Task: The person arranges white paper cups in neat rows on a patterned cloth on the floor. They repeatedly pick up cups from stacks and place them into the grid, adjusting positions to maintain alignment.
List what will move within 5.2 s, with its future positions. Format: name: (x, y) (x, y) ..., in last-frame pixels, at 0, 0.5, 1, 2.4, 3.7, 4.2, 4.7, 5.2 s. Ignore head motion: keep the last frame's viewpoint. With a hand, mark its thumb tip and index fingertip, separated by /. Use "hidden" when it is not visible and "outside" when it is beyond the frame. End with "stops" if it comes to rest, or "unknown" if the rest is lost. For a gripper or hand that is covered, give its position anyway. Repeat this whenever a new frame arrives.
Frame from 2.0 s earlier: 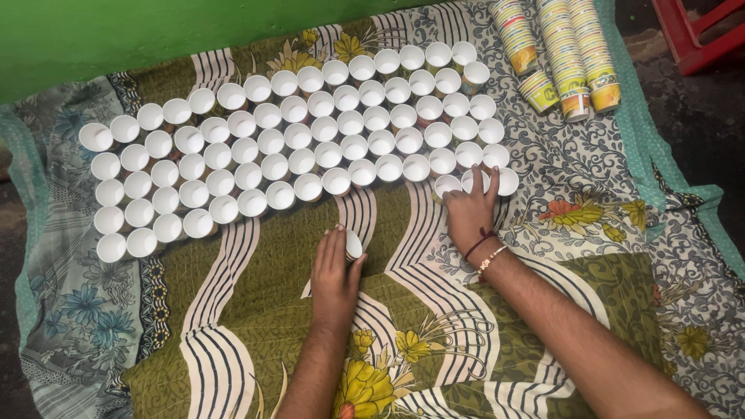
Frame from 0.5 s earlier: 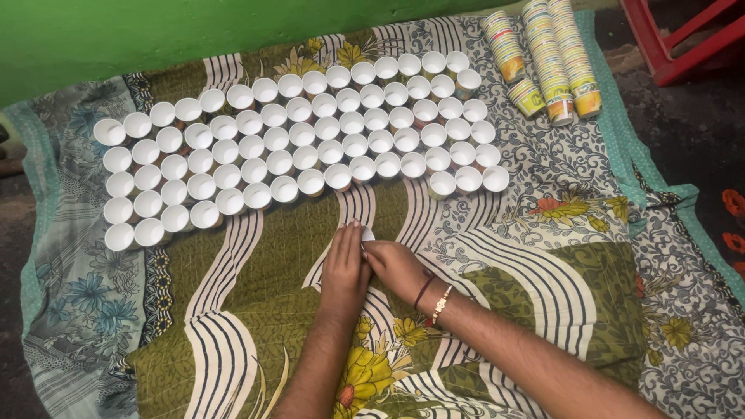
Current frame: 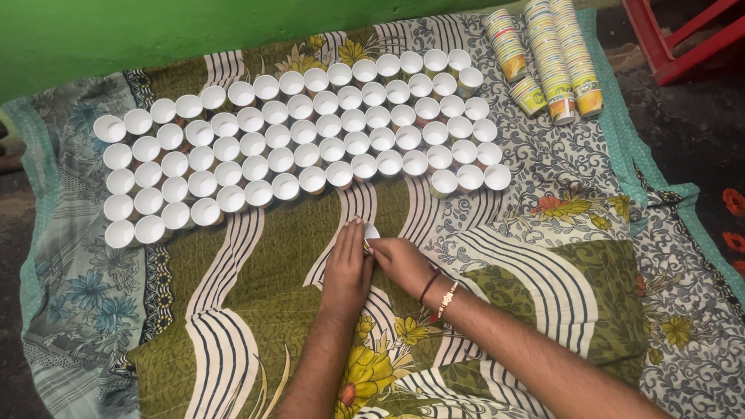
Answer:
white paper cup with yellow print: hidden (405, 199) (423, 189) (416, 188) stops
white paper cup with printed sides: (370, 237) (333, 230) (339, 228) (342, 229) (374, 222) (390, 221) (400, 224) (441, 191)
left hand: (370, 256)/(359, 224) (345, 241)/(321, 212) (351, 240)/(327, 212) (352, 241)/(331, 212) (388, 221)/(353, 202) (404, 230)/(373, 203) (407, 239)/(383, 210) (388, 218)/(361, 190)
right hand: (373, 252)/(369, 247) (414, 215)/(409, 206) (430, 206)/(419, 197) (427, 205)/(415, 197) (397, 212)/(382, 220) (410, 215)/(396, 212) (411, 222)/(402, 205) (445, 192)/(445, 174)

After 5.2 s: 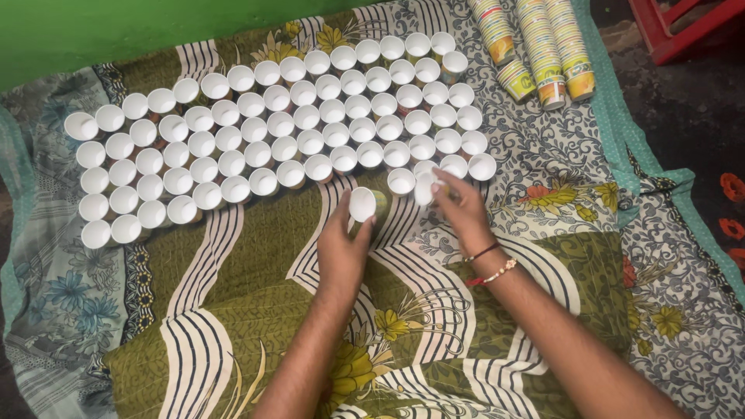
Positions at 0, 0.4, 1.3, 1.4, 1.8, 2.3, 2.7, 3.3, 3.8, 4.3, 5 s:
white paper cup with printed sides: (365, 204) (359, 197) (369, 187) (369, 186) (368, 183) stops
white paper cup with printed sides: hidden hidden hidden hidden hidden hidden hidden hidden (381, 205) (346, 208) (347, 188)
white paper cup with printed sides: (428, 190) (445, 185) (447, 186) (446, 185) (445, 189) (428, 199) (414, 210) (407, 215) (436, 197) (445, 193) (447, 188)
left hand: (372, 221)/(344, 192) (364, 212)/(345, 183) (376, 207)/(350, 172) (374, 207)/(343, 174) (385, 213)/(349, 184) (402, 221)/(374, 181) (420, 226)/(398, 183) (410, 227)/(395, 190) (388, 220)/(366, 182) (347, 221)/(334, 189) (351, 204)/(336, 173)
right hand: (432, 190)/(433, 171) (444, 195)/(443, 170) (447, 194)/(449, 169) (447, 194)/(448, 169) (445, 198)/(444, 172) (431, 204)/(429, 181) (417, 215)/(413, 192) (416, 215)/(408, 194) (439, 199)/(438, 181) (447, 197)/(444, 174) (450, 194)/(448, 172)

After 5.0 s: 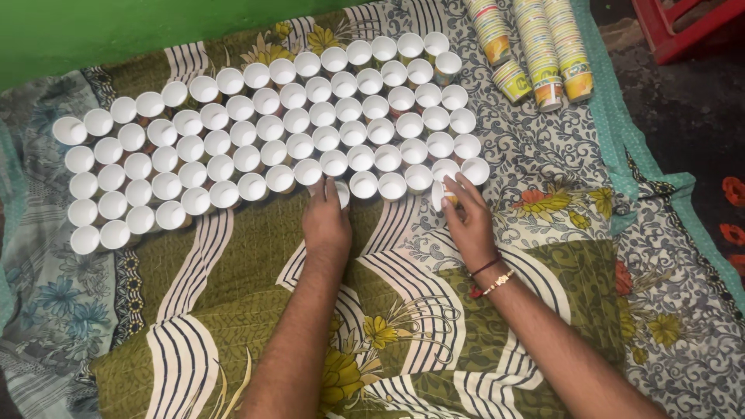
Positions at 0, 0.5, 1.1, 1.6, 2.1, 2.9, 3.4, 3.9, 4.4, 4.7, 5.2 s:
white paper cup with printed sides: (442, 196) (444, 194) (446, 194) (426, 209) (398, 232) (314, 221) (312, 211) (311, 202) (310, 196) stops
left hand: (345, 210)/(329, 178) (355, 232)/(325, 200) (355, 231)/(329, 192) (398, 238)/(375, 193) (406, 247)/(381, 205) (319, 234)/(297, 204) (316, 226)/(298, 196) (316, 215)/(296, 187) (320, 222)/(287, 193) (330, 231)/(300, 203) (329, 235)/(298, 200)
right hand: (445, 202)/(444, 179) (446, 199)/(447, 176) (447, 200)/(447, 176) (429, 212)/(429, 188) (413, 232)/(402, 209) (450, 187)/(442, 174) (452, 192)/(444, 180) stops

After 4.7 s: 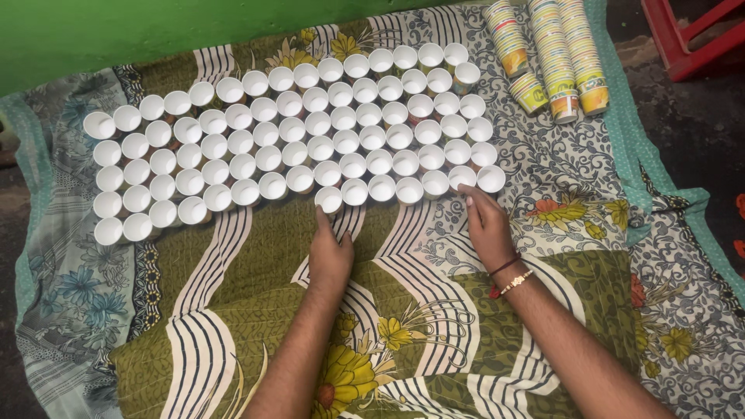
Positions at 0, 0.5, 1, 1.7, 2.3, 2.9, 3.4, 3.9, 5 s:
left hand: (346, 234)/(318, 206) (345, 238)/(317, 203) (346, 239)/(320, 200) (346, 242)/(322, 202) (377, 242)/(389, 220) (365, 248)/(367, 224) (361, 249)/(364, 223) (351, 217)/(362, 187) (391, 179)/(401, 134)
right hand: (470, 199)/(461, 187) (470, 200)/(461, 189) (469, 199)/(461, 188) (463, 204)/(455, 194) (430, 220)/(419, 211) (414, 212)/(405, 204) (414, 216)/(406, 209) (449, 199)/(435, 181) (529, 156)/(520, 144)

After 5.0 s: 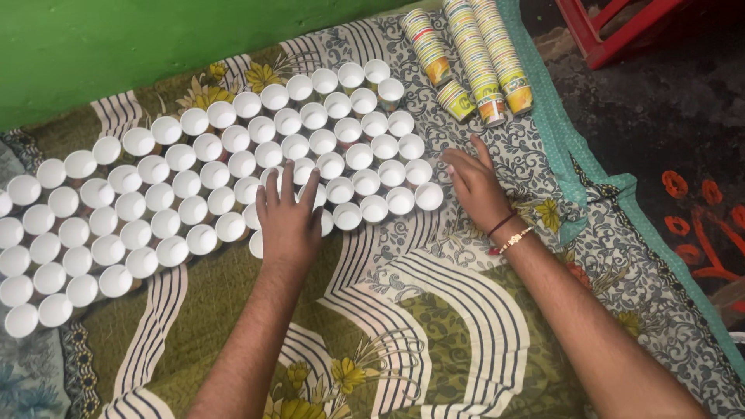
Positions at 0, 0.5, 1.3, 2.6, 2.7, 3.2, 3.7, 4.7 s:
short stack of yellow-green paper cups: (456, 101) (456, 101) (457, 89) (394, 163) (378, 172) (323, 245) (311, 261) (329, 261)
left hand: (316, 218)/(316, 171) (337, 193)/(338, 146) (345, 175)/(347, 128) (334, 210)/(309, 162) (335, 219)/(310, 169) (334, 251)/(306, 211) (307, 265)/(289, 227) (331, 277)/(311, 237)
right hand: (452, 171)/(443, 160) (458, 149)/(452, 143) (452, 110)/(442, 105) (398, 194)/(376, 178) (386, 202)/(363, 187) (347, 274)/(343, 272) (341, 258)/(333, 235) (327, 261)/(327, 231)

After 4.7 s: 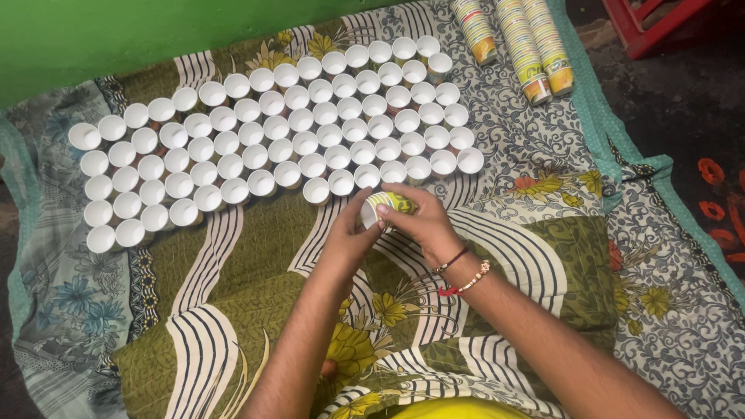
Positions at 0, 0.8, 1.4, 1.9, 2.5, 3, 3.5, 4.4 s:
short stack of yellow-green paper cups: (385, 211) (384, 212) (408, 200) (410, 197) (413, 196) (408, 196) (403, 199) (396, 201)
white paper cup with yellow print: hidden hidden (326, 208) (289, 207) (296, 199) (292, 199) stops
left hand: (385, 226)/(366, 194) (379, 226)/(364, 191) (334, 220)/(306, 188) (293, 222)/(276, 192) (299, 214)/(282, 184) (312, 222)/(278, 197) (313, 223)/(277, 197) (399, 214)/(377, 175)
right hand: (381, 212)/(381, 189) (382, 213)/(381, 192) (407, 197)/(407, 182) (424, 190)/(416, 185) (424, 190)/(418, 185) (421, 189)/(415, 184) (414, 191)/(405, 186) (402, 196)/(395, 189)

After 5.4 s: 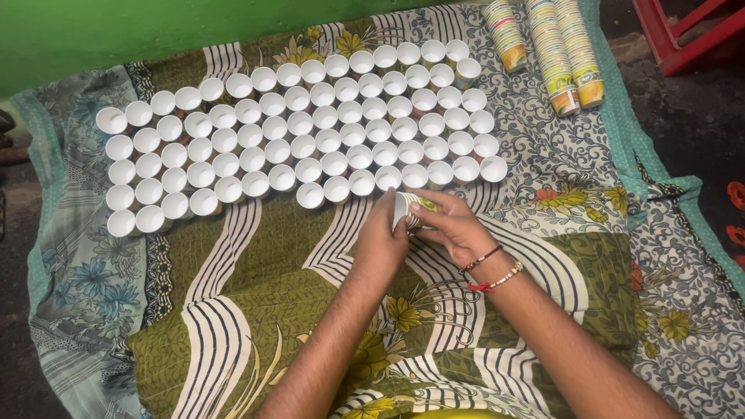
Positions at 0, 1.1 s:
short stack of yellow-green paper cups: (412, 211) (431, 199)
left hand: (403, 218)/(392, 187) (296, 220)/(274, 196)
right hand: (416, 209)/(409, 194) (448, 190)/(437, 186)

